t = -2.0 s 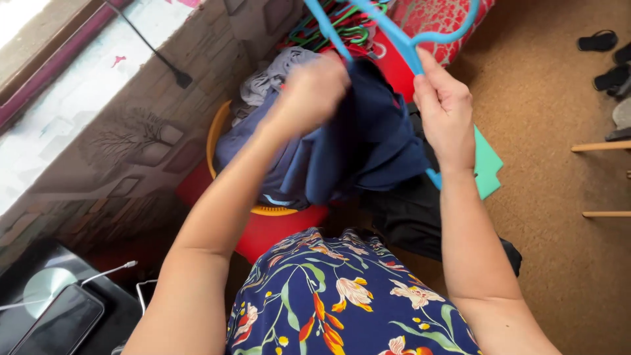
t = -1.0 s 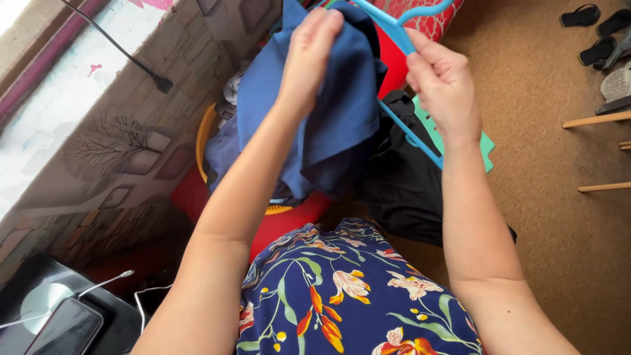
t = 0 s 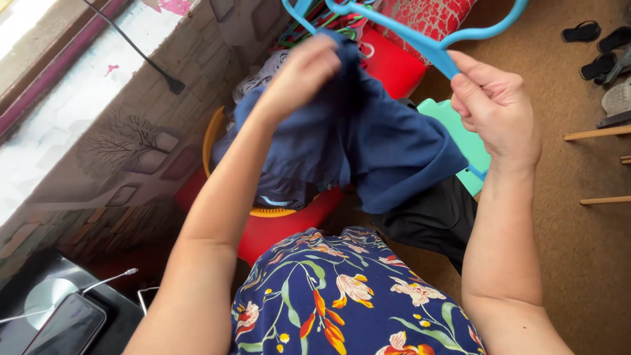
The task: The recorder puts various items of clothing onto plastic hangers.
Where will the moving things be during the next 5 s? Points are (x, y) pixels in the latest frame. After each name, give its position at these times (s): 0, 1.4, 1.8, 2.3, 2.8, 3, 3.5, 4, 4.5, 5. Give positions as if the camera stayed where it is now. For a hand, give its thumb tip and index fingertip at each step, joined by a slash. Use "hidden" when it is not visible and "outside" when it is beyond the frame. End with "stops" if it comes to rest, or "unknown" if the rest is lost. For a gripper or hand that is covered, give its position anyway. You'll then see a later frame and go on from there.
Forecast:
blue shorts: (360, 128) (345, 113) (347, 109) (323, 98) (296, 115) (290, 119) (306, 106) (294, 118) (311, 116) (323, 113)
light blue plastic hanger: (436, 54) (423, 70) (428, 75) (354, 105) (183, 80) (173, 91) (169, 82) (207, 107) (202, 78) (259, 88)
left hand: (340, 71)/(341, 64) (377, 143)/(371, 140) (370, 137)/(366, 146) (359, 89)/(355, 77) (179, 83)/(181, 64) (170, 98)/(172, 80) (168, 86)/(172, 79) (240, 107)/(218, 91) (215, 75)/(216, 77) (266, 59)/(265, 63)
right hand: (454, 79)/(445, 53) (437, 91)/(432, 66) (438, 101)/(434, 74) (369, 107)/(366, 84) (363, 141)/(358, 138) (345, 133)/(361, 135) (386, 144)/(389, 139) (433, 100)/(435, 110) (446, 110)/(445, 94) (320, 137)/(319, 132)

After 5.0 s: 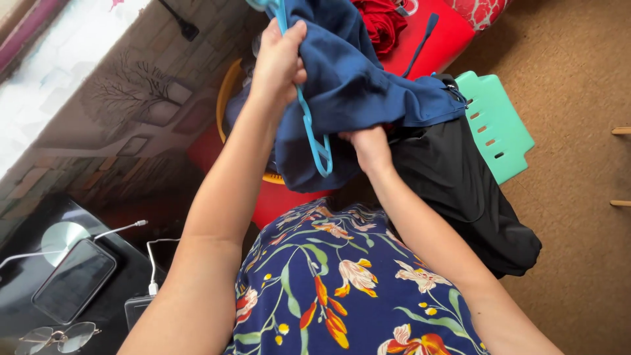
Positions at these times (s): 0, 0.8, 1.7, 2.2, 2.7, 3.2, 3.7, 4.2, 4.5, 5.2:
blue shorts: (355, 89) (332, 81) (403, 87) (410, 95) (398, 89) (388, 85) (444, 163) (437, 260) (464, 203) (460, 178)
light blue plastic hanger: (291, 54) (347, 49) (541, 29) (556, 25) (560, 38) (533, 37) (581, 118) (558, 217) outside (510, 135)
left hand: (301, 22)/(300, 26) (365, 51)/(351, 50) outside outside unknown
right hand: (347, 114)/(346, 109) (380, 156)/(411, 119) (552, 110)/(548, 122) (574, 93)/(577, 106) (571, 85)/(560, 103) (534, 74)/(523, 76) (610, 219)/(591, 216) (620, 302)/(605, 296) outside (549, 171)/(541, 175)

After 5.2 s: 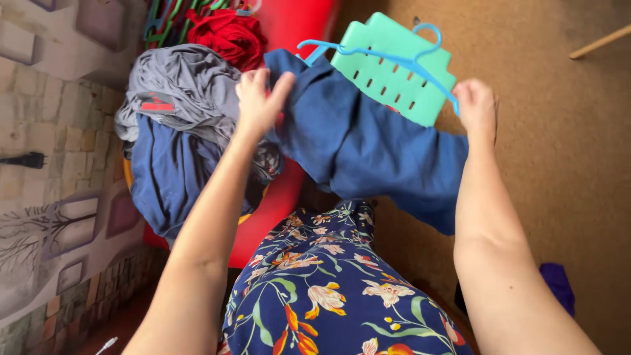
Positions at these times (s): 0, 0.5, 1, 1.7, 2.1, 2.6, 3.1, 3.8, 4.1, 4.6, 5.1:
blue shorts: (370, 143) (353, 151) (322, 148) stops
light blue plastic hanger: (409, 65) (396, 95) hidden hidden hidden hidden hidden hidden hidden hidden hidden
gray T-shirt with red print: (187, 94) (187, 94) (219, 84) (217, 78) (219, 105) (202, 80) (193, 96) (231, 117) (240, 125) (237, 133) (227, 124)
left hand: (285, 81)/(264, 70) (270, 70)/(259, 65) (195, 134)/(185, 119) (44, 153)/(55, 155) (96, 158)/(116, 147) outside outside (113, 98)/(81, 71) (144, 92)/(128, 70) (130, 78)/(111, 67) (83, 97)/(113, 92)
right hand: (460, 87)/(456, 93) (428, 121)/(432, 115) (278, 122)/(276, 107) (158, 157)/(144, 132) (193, 137)/(194, 116) (160, 58)/(164, 21) outside (190, 26)/(187, 17) outside (162, 27)/(152, 16) (176, 95)/(166, 74)

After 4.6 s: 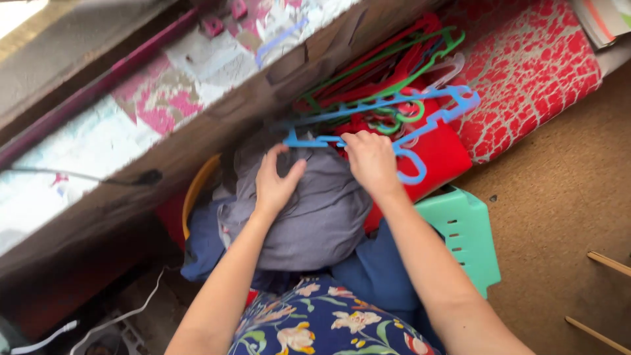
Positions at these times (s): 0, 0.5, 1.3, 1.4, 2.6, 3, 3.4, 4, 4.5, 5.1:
gray T-shirt with red print: (311, 207) (299, 226) (273, 246) (296, 242) (271, 236) (258, 254) (248, 315) (260, 256) (275, 257) (280, 258)
blue plastic hanger with pegs: (385, 123) (284, 292) hidden hidden outside hidden hidden outside outside outside
left hand: (299, 163)/(290, 148) (273, 172)/(290, 174) (262, 254)/(256, 198) (267, 247)/(269, 206) (134, 206)/(123, 204) (168, 204)/(130, 191) (195, 281)/(178, 268) (124, 269)/(116, 266) (132, 286)/(126, 285) (153, 280)/(143, 280)
right hand: (347, 149)/(345, 138) (345, 216)/(344, 195) (315, 240)/(332, 243) (338, 238)/(347, 247) (394, 254)/(390, 235) (296, 334)/(286, 307) (237, 284)/(234, 266) (312, 231)/(321, 228) (383, 191)/(378, 162) (379, 193)/(375, 155)

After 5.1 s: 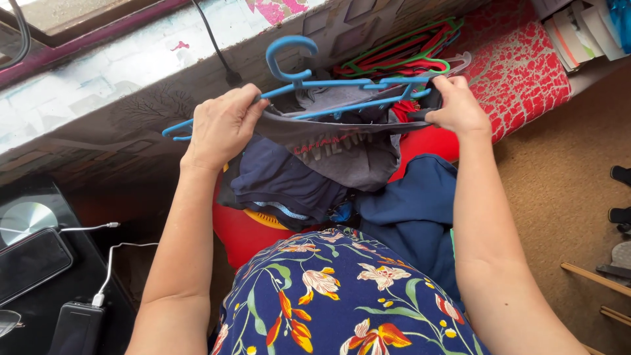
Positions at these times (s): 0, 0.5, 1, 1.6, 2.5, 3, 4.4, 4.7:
gray T-shirt with red print: (345, 143) (349, 142) (353, 106) (462, 167) (464, 243) (489, 282) (452, 247) (475, 267)
blue plastic hanger with pegs: (306, 94) (314, 90) (391, 78) (544, 199) (554, 274) (535, 288) (457, 216) (464, 219)
left hand: (266, 100)/(254, 104) (285, 97)/(272, 100) (363, 146)/(369, 119) (399, 156)/(403, 142) (380, 215)/(380, 210) (445, 248)/(442, 249) (447, 201)/(440, 196) (452, 206)/(449, 200)
right hand: (429, 119)/(431, 85) (429, 106)/(426, 70) (387, 138)/(394, 113) (554, 235)/(545, 222) (590, 304)/(590, 305) (582, 326)/(592, 323) (499, 272)/(504, 271) (533, 298)/(554, 285)

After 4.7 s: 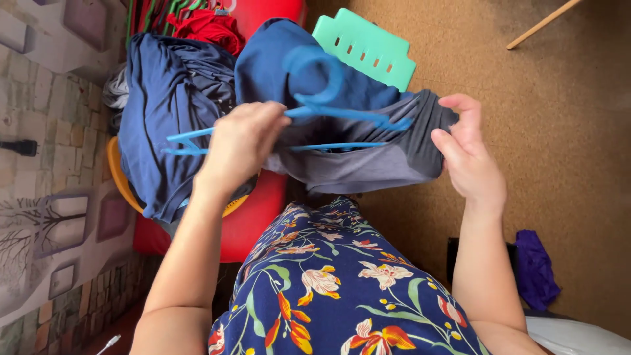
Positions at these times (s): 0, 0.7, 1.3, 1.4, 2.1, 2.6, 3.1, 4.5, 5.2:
gray T-shirt with red print: (360, 158) (325, 161) (316, 158) (317, 161) (325, 146) (363, 114) (348, 122) (310, 132) (310, 132)
blue plastic hanger with pegs: (311, 123) (330, 117) (385, 121) (382, 126) (406, 97) (438, 22) (381, 106) hidden hidden
navy shirt with light blue collar trim: (173, 113) (173, 113) (173, 113) (173, 113) (173, 113) (173, 113) (173, 113) (154, 112) (145, 95)
left hand: (287, 122)/(280, 118) (296, 112)/(287, 101) (270, 104)/(269, 120) (243, 94)/(249, 103) (274, 145)/(249, 120) (283, 40)/(280, 43) (281, 46)/(269, 44) (71, 129)/outside (132, 69)/(132, 71)
right hand: (436, 133)/(447, 104) (399, 132)/(400, 126) (440, 150)/(443, 148) (447, 152)/(449, 151) (480, 133)/(476, 135) (490, 50)/(485, 52) (414, 119)/(413, 121) (142, 42)/(122, 25) outside

